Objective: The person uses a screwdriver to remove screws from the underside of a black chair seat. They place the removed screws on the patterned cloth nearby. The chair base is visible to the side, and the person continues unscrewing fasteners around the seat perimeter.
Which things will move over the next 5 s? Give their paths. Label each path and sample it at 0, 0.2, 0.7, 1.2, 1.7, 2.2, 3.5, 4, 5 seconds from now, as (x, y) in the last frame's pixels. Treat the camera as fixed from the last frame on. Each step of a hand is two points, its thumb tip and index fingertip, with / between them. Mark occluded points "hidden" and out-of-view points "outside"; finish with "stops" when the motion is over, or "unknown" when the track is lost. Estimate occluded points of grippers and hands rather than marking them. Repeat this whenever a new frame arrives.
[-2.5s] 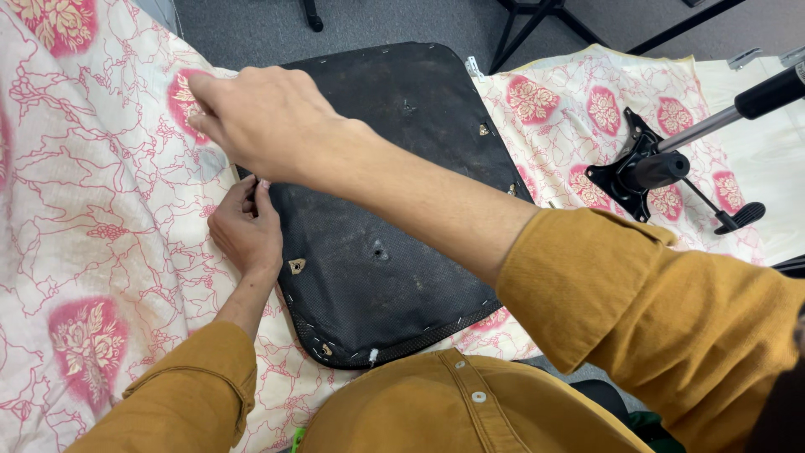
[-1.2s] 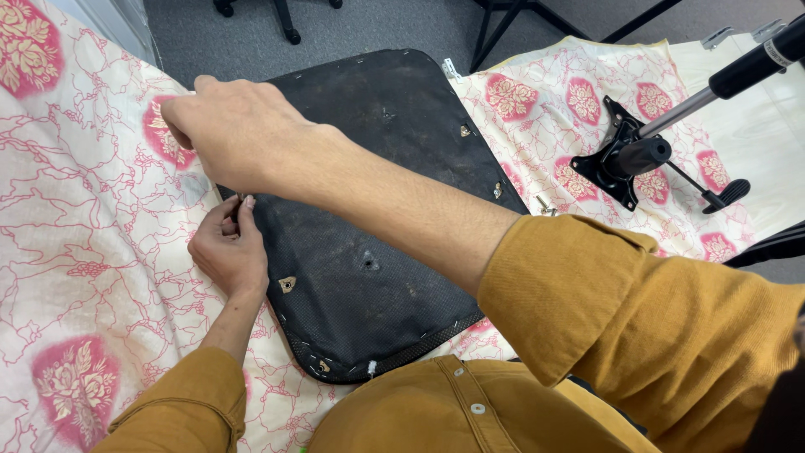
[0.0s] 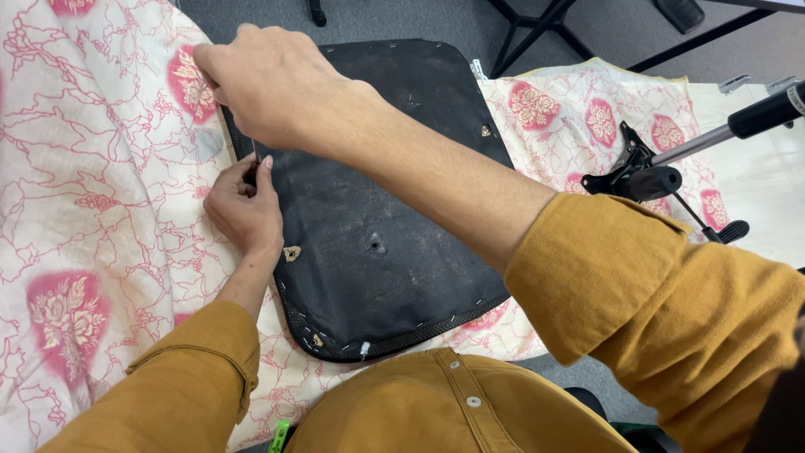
right hand: (217, 91)/(219, 73) (220, 79)/(242, 62) (254, 86)/(227, 79) (215, 93)/(215, 66) (259, 89)/(233, 80) (218, 81)/(225, 69) (223, 108)/(238, 84) (235, 84)/(222, 85) (250, 74)/(226, 68)

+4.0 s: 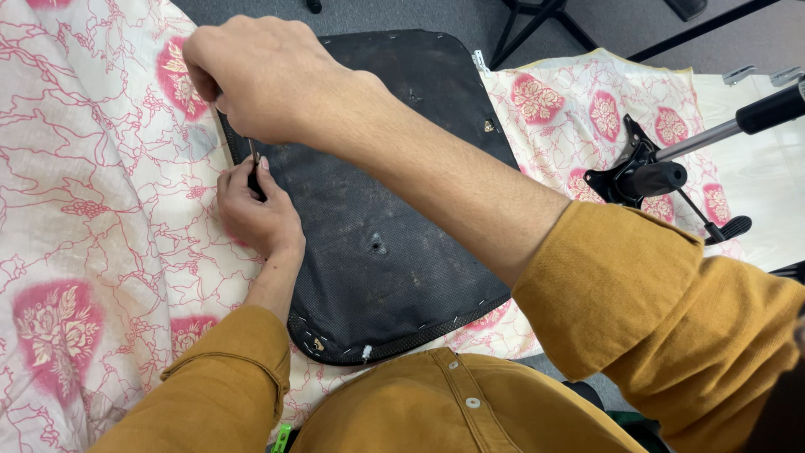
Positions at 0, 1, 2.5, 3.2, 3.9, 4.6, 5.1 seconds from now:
black-handled screwdriver: (248, 136) (249, 124) (255, 137) (262, 129) (269, 121) (240, 123) (242, 134)
right hand: (232, 85)/(217, 86) (247, 74)/(221, 69) (178, 70)/(241, 77) (146, 75)/(180, 139) (203, 19)/(238, 40) (192, 46)/(190, 48) (187, 63)/(209, 56)

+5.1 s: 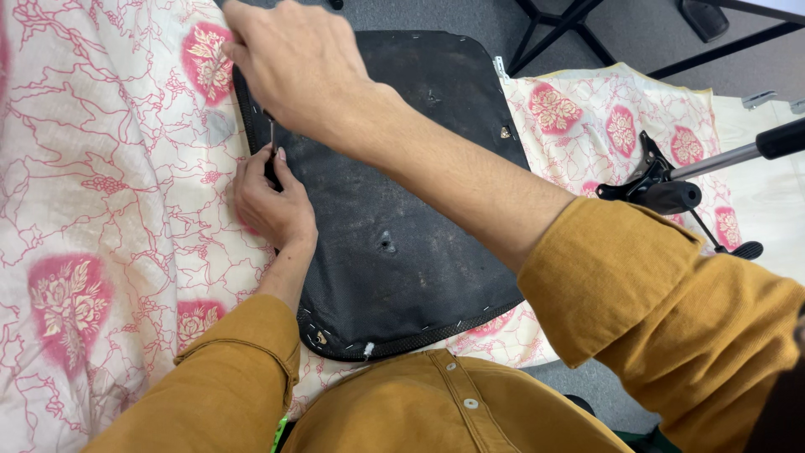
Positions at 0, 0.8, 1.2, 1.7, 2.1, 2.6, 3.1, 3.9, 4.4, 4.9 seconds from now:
black-handled screwdriver: (268, 116) (263, 103) (260, 119) (272, 102) (264, 120) (265, 118) (265, 120) (268, 105) (270, 127) (282, 135)
right hand: (222, 40)/(243, 36) (257, 63)/(234, 46) (210, 66)/(237, 48) (287, 80)/(263, 64) (236, 67)/(240, 57) (247, 98)/(256, 57) (241, 67)/(242, 56) (276, 80)/(254, 64) (256, 87)/(265, 58) (247, 98)/(309, 106)

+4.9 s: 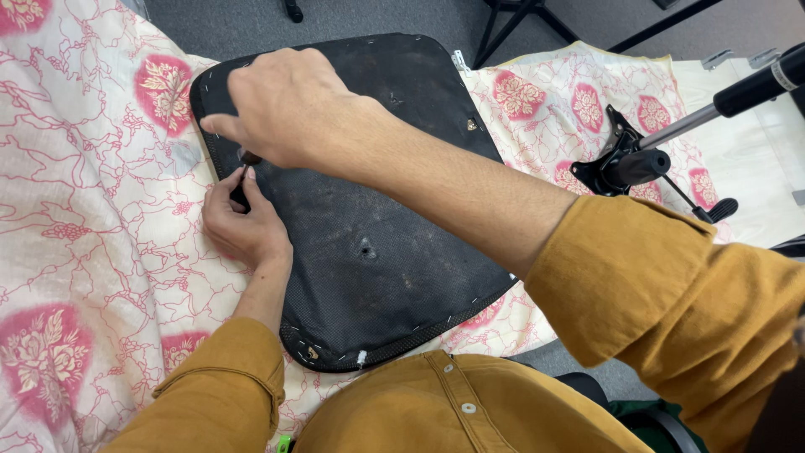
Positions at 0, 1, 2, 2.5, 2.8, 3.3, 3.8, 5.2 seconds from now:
black-handled screwdriver: (250, 156) (229, 144) (238, 140) (230, 135) (234, 142) (221, 154) (225, 137) (237, 158)
right hand: (209, 125)/(272, 124) (182, 98)/(194, 76) (200, 100)/(236, 84) (213, 104)/(212, 95) (192, 105)/(217, 87) (196, 117)/(189, 107) (225, 109)/(190, 91) (194, 97)/(204, 92)

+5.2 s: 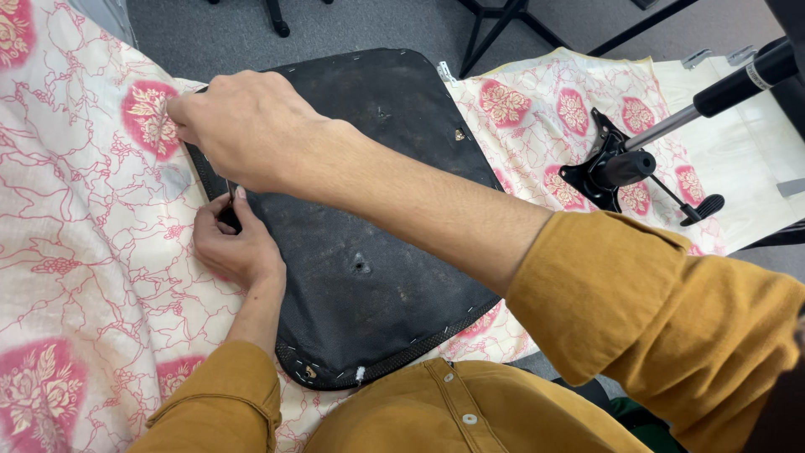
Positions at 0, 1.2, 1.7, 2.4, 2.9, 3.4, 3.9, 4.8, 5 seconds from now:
black-handled screwdriver: (228, 184) hidden hidden (239, 188) (244, 200) (238, 174) (238, 197) (234, 182) (243, 198)
right hand: (182, 128)/(193, 122) (179, 162)/(186, 137) (213, 180)/(208, 146) (217, 156)/(225, 124) (201, 162)/(234, 124) (244, 155)/(210, 146) (197, 155)/(194, 155) (203, 132)/(198, 137) (185, 136)/(198, 125)

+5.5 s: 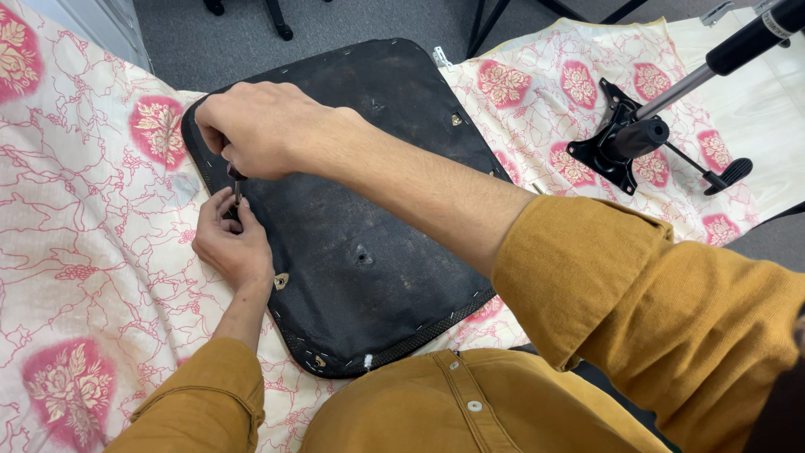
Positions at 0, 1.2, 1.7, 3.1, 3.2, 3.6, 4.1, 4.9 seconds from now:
black-handled screwdriver: (235, 171) (365, 170) (438, 192) (544, 173) (534, 171) (527, 182) (523, 191) (504, 198)
small metal screw: (237, 205) (249, 205) (249, 210) (515, 222) (522, 221) (542, 216) (559, 213) (560, 212)
left hand: (245, 203)/(229, 192) (261, 202)/(245, 192) (255, 214)/(258, 200) (530, 215)/(516, 216) (522, 213)/(513, 220) (531, 213)/(515, 242) (527, 216)/(513, 245) (510, 224)/(501, 252)
right hand: (239, 154)/(229, 148) (369, 134)/(375, 142) (451, 178)/(445, 171) (546, 166)/(535, 142) (553, 154)/(535, 136) (576, 137)/(550, 161) (565, 225)/(563, 213) (566, 227)/(568, 214)

